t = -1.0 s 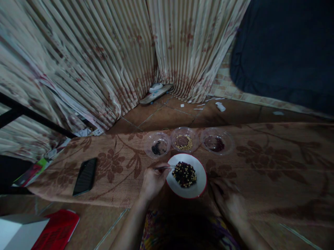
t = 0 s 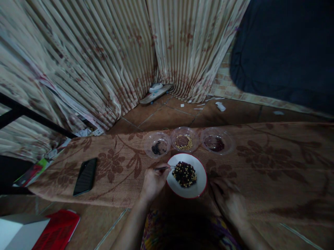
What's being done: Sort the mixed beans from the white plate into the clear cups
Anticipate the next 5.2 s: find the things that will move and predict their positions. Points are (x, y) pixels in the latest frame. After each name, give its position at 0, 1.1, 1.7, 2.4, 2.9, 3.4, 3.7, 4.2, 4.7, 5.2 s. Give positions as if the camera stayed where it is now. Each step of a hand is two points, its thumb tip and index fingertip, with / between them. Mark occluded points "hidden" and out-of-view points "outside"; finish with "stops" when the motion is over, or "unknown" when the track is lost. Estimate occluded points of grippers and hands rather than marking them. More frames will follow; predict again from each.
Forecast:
metal tweezers: (165, 167) (165, 157) (166, 165) (166, 166) (166, 165) (168, 144) (168, 160) (168, 166) stops
left hand: (169, 168)/(170, 169) (172, 156)/(173, 156) (172, 166)/(174, 166) (172, 166)/(173, 167) (171, 166)/(172, 166) (173, 143)/(174, 143) (174, 160)/(174, 159) (174, 167)/(176, 166) stops

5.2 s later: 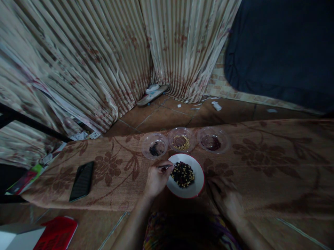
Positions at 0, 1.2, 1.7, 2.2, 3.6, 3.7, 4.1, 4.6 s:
metal tweezers: (166, 167) (167, 167) (164, 164) (164, 149) (167, 169) (167, 170) (168, 173) (167, 170)
left hand: (172, 167)/(173, 167) (172, 166)/(174, 167) (170, 163)/(171, 163) (170, 149)/(171, 148) (173, 168)/(175, 168) stops

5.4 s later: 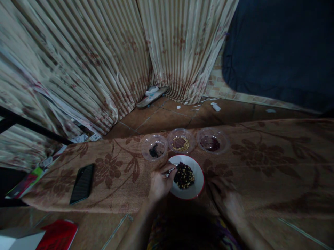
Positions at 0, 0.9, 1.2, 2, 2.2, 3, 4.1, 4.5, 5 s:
metal tweezers: (170, 170) (163, 168) (147, 159) (165, 170) (166, 170) (169, 169) stops
left hand: (175, 169)/(178, 170) (171, 167)/(172, 169) (153, 157)/(154, 156) (170, 170)/(173, 170) (172, 170)/(174, 171) (174, 170)/(178, 171) stops

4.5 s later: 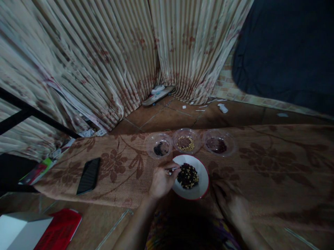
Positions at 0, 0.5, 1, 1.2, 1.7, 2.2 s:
left hand: (179, 169)/(181, 171) (179, 168)/(181, 170) (179, 167)/(181, 170) (179, 167)/(181, 169) (184, 169)/(186, 171) (186, 170)/(190, 171)

